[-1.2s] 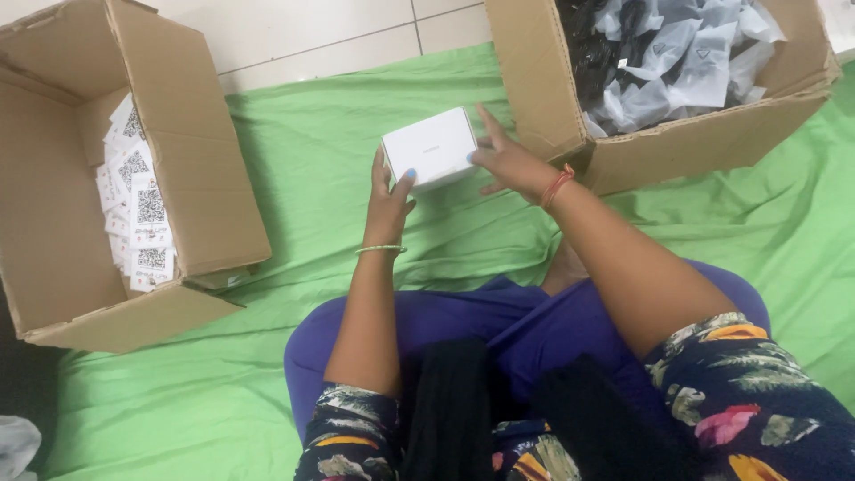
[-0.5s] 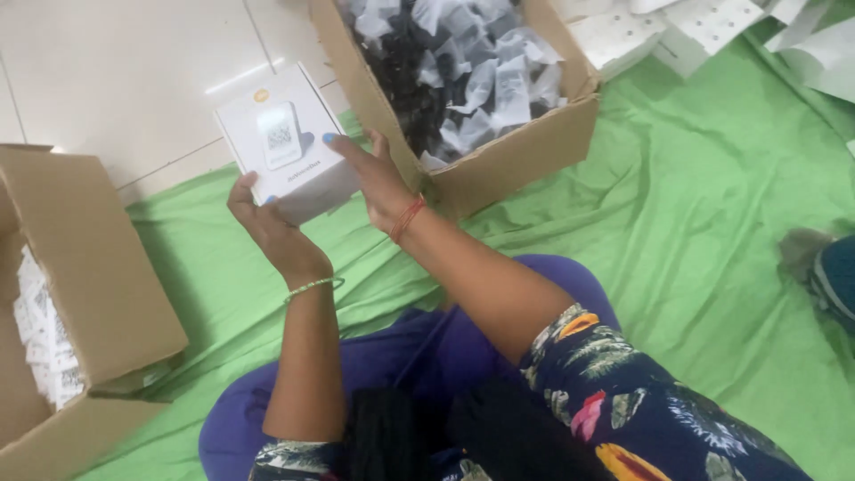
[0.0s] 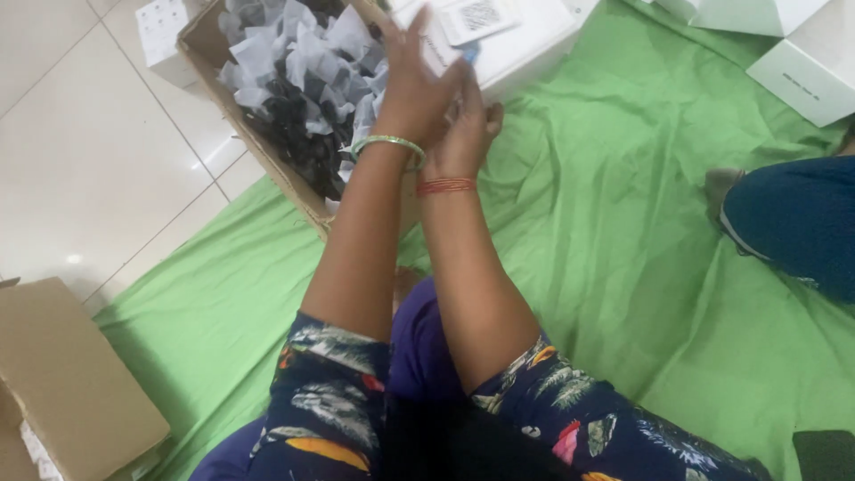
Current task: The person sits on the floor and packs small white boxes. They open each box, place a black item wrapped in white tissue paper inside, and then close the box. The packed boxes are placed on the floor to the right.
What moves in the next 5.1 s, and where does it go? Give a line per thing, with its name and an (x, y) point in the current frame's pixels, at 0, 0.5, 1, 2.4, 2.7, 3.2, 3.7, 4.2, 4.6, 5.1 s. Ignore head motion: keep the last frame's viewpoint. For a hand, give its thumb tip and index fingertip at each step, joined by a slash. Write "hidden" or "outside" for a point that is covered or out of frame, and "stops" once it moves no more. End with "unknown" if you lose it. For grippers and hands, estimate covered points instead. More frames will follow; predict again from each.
small white box with QR code picture: (494, 33) (591, 258) (591, 258) (591, 258) (591, 258) (591, 258) (591, 258) (591, 258) hidden hidden
left hand: (460, 69)/(421, 16) (493, 104)/(491, 90) (450, 91)/(450, 91) (391, 239)/(375, 227) (386, 234)/(393, 201) (401, 207)/(400, 184) (403, 220)/(408, 187) (377, 205)/(350, 180) (399, 200)/(386, 166) (381, 191)/(370, 166)
right hand: (473, 79)/(486, 77) (466, 103)/(461, 120) (447, 103)/(423, 101) (371, 198)/(368, 178) (397, 209)/(401, 196) (400, 219)/(397, 205) (404, 211)/(403, 179) (406, 224)/(427, 172) (407, 205)/(391, 176) (381, 196)/(370, 178)

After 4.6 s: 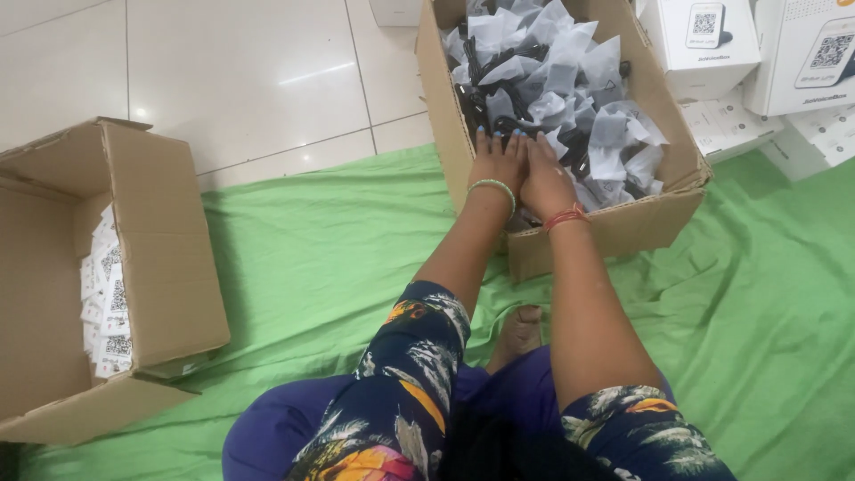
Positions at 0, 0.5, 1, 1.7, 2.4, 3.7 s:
small white box with QR code picture: hidden hidden outside outside (59, 480) (406, 235)
left hand: (520, 164)/(525, 130) (517, 146)/(521, 119) (249, 285)/(213, 264) (160, 477)/outside outside (402, 256)/(368, 234)
right hand: (530, 169)/(530, 137) (523, 145)/(523, 126) (428, 205)/(408, 173) (160, 476)/(147, 431) (135, 445)/(149, 400) (442, 249)/(437, 258)

